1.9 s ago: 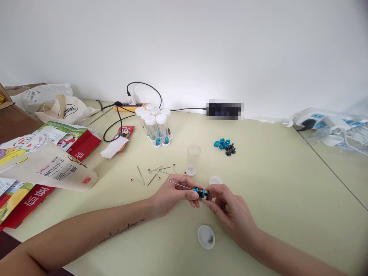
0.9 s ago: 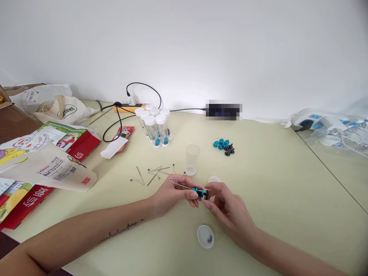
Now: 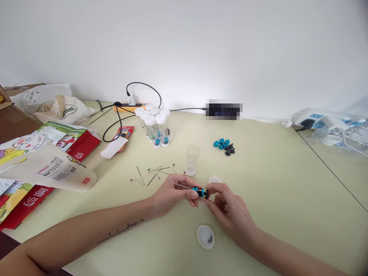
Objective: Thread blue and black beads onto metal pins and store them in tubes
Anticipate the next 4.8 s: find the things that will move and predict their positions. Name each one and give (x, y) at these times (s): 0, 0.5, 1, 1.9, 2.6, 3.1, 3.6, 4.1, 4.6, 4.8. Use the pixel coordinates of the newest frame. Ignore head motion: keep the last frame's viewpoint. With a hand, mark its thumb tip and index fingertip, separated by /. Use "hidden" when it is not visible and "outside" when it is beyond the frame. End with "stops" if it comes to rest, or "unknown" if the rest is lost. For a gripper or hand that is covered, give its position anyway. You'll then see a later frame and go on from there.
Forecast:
right hand: (208, 200)/(206, 193) (205, 202)/(206, 192) (206, 199)/(206, 201) (207, 199)/(207, 202) (207, 199)/(205, 195) (207, 199)/(204, 195) (209, 199)/(206, 203) stops

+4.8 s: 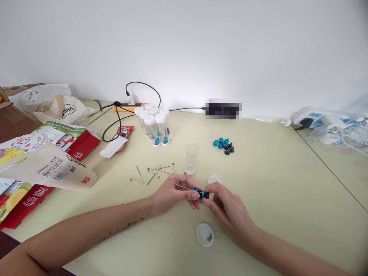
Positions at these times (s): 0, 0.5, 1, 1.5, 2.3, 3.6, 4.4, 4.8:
right hand: (206, 199)/(206, 199) (208, 198)/(210, 207) (206, 201)/(206, 201) (207, 202)/(207, 207) (206, 201)/(204, 198) (206, 200)/(209, 207) (206, 201)/(205, 199) (206, 201)/(205, 199)

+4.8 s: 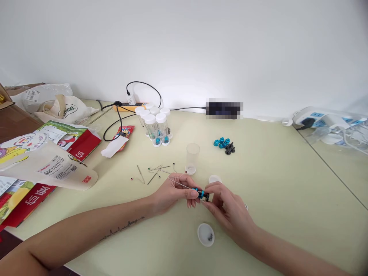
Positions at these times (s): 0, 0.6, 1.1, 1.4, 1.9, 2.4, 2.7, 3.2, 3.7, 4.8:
right hand: (206, 200)/(206, 199) (207, 203)/(205, 200) (208, 202)/(205, 203) (207, 205)/(206, 201) (209, 204)/(207, 204) (210, 203)/(207, 207) (209, 206)/(209, 201) (209, 203)/(208, 204) (208, 202)/(207, 196) (208, 200)/(207, 200)

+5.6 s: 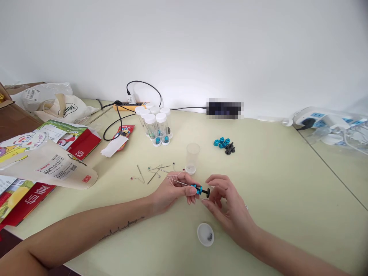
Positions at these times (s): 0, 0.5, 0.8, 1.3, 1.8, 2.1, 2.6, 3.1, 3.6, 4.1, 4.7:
right hand: (208, 198)/(207, 189) (207, 198)/(207, 188) (210, 196)/(211, 205) (220, 193)/(207, 193) (221, 193)/(205, 189) (222, 193)/(205, 186) (223, 190)/(205, 187) (226, 190)/(205, 187) (211, 193)/(207, 197) (208, 196)/(206, 188) (209, 197)/(208, 190)

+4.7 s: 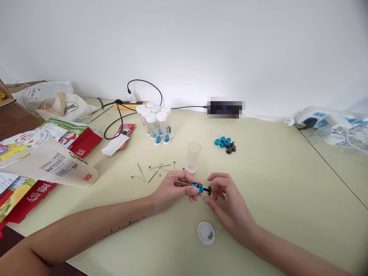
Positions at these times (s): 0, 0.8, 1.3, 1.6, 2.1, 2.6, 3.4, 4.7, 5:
left hand: (199, 192)/(199, 187) (198, 188)/(198, 185) (201, 199)/(202, 192) (200, 196)/(201, 190) (198, 193)/(198, 186) (198, 192)/(198, 186) (199, 196)/(200, 189) stops
right hand: (210, 196)/(208, 189) (207, 195)/(208, 181) (215, 189)/(211, 202) (220, 192)/(209, 197) (222, 194)/(206, 189) (221, 193)/(204, 189) (214, 193)/(208, 202) (209, 196)/(209, 198) (210, 197)/(210, 198)

